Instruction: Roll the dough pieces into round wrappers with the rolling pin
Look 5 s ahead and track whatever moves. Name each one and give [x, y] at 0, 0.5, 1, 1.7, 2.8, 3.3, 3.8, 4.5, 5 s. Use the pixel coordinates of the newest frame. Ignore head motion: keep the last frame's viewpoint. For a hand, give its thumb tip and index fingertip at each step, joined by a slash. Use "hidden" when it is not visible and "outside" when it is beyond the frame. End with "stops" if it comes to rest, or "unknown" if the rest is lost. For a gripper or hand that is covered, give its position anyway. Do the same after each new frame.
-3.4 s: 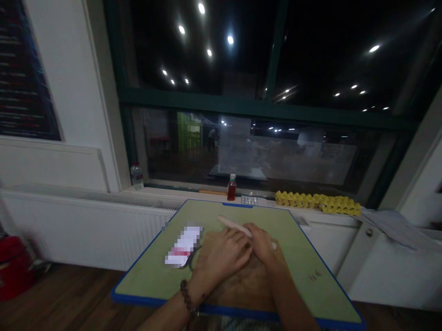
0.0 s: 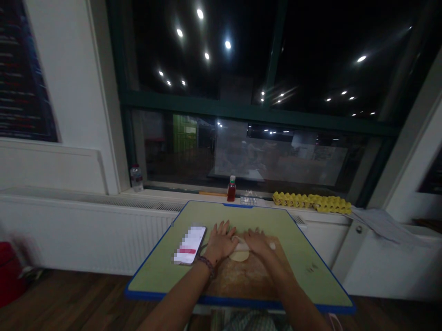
wooden rolling pin: [245, 246] [247, 248] [248, 251] [248, 256] [247, 256] [247, 250] [246, 247] [244, 242] [244, 244]
left hand: [236, 237]/[234, 229] [238, 239]/[236, 230] [237, 235]/[231, 225] [237, 242]/[235, 232] [237, 241]/[236, 232] [237, 234]/[233, 225] [234, 231]/[231, 224] [233, 225]/[230, 221] [233, 225]/[231, 221]

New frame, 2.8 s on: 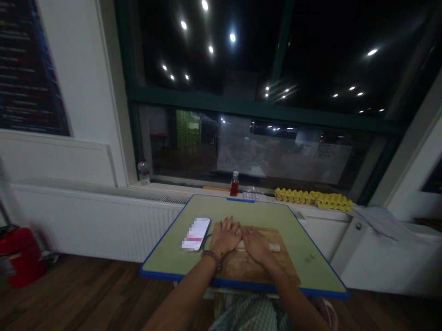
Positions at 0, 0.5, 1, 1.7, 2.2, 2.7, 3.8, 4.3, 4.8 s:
wooden rolling pin: [249, 246] [248, 241] [248, 238] [246, 234] [246, 235] [247, 236] [247, 240] [248, 246] [248, 249]
left hand: [239, 232]/[238, 224] [240, 226]/[235, 217] [237, 223]/[234, 217] [235, 218]/[233, 214] [236, 217]/[234, 214] [236, 220]/[235, 218] [239, 228]/[236, 230] [239, 234]/[239, 227] [240, 237]/[241, 230]

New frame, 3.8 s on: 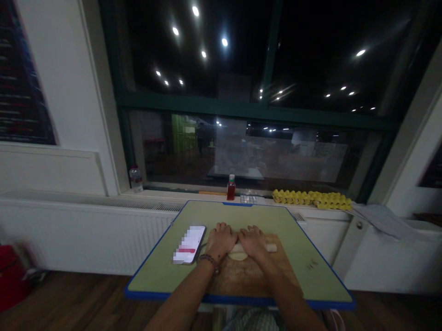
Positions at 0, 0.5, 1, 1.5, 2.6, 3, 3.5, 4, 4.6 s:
wooden rolling pin: [245, 248] [246, 255] [246, 258] [247, 259] [246, 244] [246, 244] [244, 242] stops
left hand: [236, 235]/[233, 237] [236, 242]/[236, 234] [237, 246]/[238, 237] [237, 244]/[238, 235] [235, 227]/[231, 223] [234, 225]/[231, 221] [234, 220]/[232, 218] stops
right hand: [242, 237]/[240, 237] [244, 243]/[241, 237] [244, 248]/[239, 239] [244, 249]/[239, 239] [239, 229]/[241, 231] [242, 222]/[243, 226] [246, 216]/[245, 221] [248, 214]/[245, 217] [245, 218]/[246, 222]

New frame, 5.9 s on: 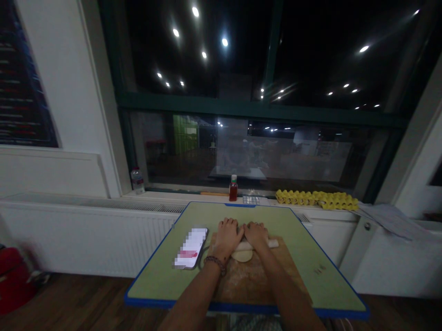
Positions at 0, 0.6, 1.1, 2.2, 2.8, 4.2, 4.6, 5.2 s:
right hand: [245, 225]/[249, 229] [247, 220]/[248, 222] [246, 219]/[247, 222] [246, 228]/[249, 229] [247, 223]/[250, 226] [247, 227]/[248, 230] [248, 234]/[249, 235] [246, 229]/[248, 230]

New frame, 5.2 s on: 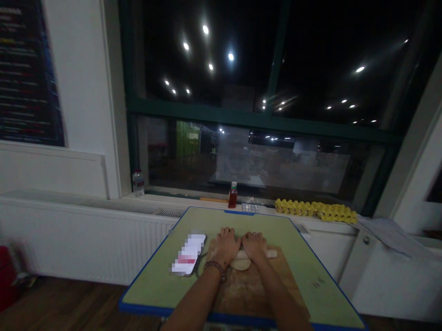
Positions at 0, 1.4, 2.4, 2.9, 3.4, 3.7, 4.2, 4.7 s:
left hand: [238, 238]/[234, 234] [239, 248]/[240, 239] [237, 245]/[237, 232] [240, 247]/[241, 235] [232, 238]/[230, 224] [232, 241]/[232, 229] [239, 249]/[239, 241] [237, 244]/[235, 232]
right hand: [245, 237]/[246, 239] [246, 247]/[245, 246] [245, 245]/[243, 235] [246, 250]/[242, 241] [243, 240]/[241, 235] [243, 241]/[242, 236] [246, 251]/[241, 244] [244, 247]/[240, 241]

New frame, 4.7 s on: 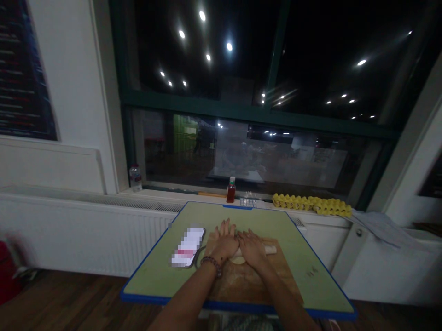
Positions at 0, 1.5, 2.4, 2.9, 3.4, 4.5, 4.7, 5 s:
left hand: [235, 237]/[233, 226] [234, 235]/[232, 226] [236, 239]/[236, 230] [235, 236]/[232, 226] [237, 246]/[238, 240] [233, 228]/[231, 221] stops
right hand: [242, 240]/[237, 234] [240, 238]/[235, 232] [243, 243]/[237, 238] [242, 240]/[236, 236] [246, 252]/[238, 242] [232, 235]/[234, 228] unknown

